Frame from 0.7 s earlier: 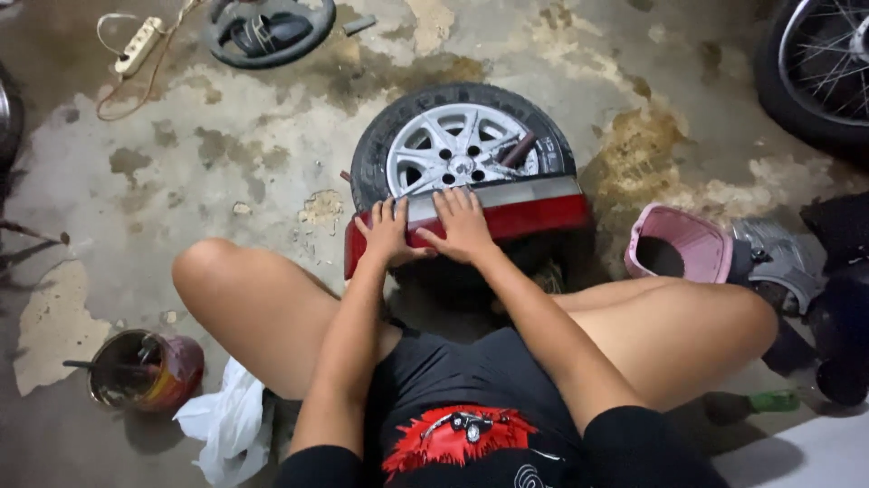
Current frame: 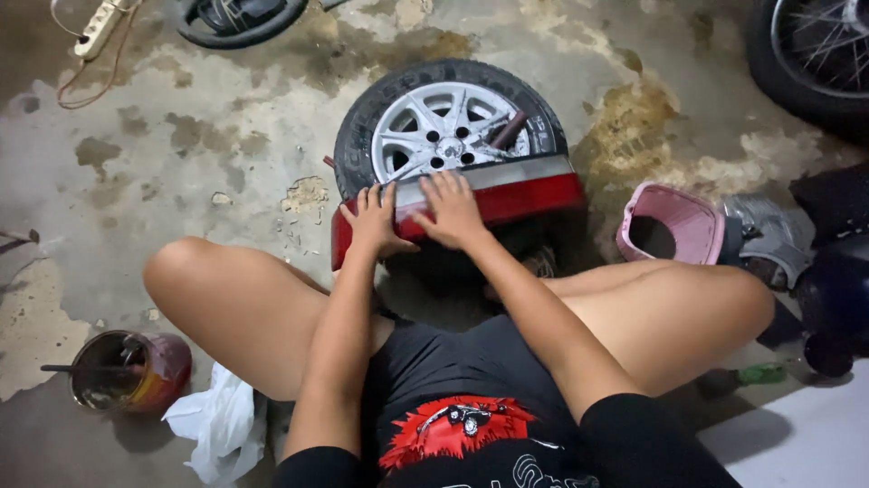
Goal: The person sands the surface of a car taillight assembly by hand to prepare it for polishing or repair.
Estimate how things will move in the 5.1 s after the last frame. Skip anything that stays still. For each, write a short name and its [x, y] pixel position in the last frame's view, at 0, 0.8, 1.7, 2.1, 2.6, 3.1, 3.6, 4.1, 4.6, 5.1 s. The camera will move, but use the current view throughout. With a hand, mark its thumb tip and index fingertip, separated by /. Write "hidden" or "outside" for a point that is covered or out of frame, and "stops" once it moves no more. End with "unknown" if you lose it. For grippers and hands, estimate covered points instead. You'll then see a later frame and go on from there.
right hand: [410, 216]/[421, 179] [415, 219]/[420, 184] [468, 178]/[474, 165] [430, 200]/[446, 170] [507, 183]/[534, 165] [519, 183]/[546, 162] [424, 233]/[433, 190] [420, 220]/[437, 184] [506, 183]/[531, 163] [423, 222]/[434, 195]

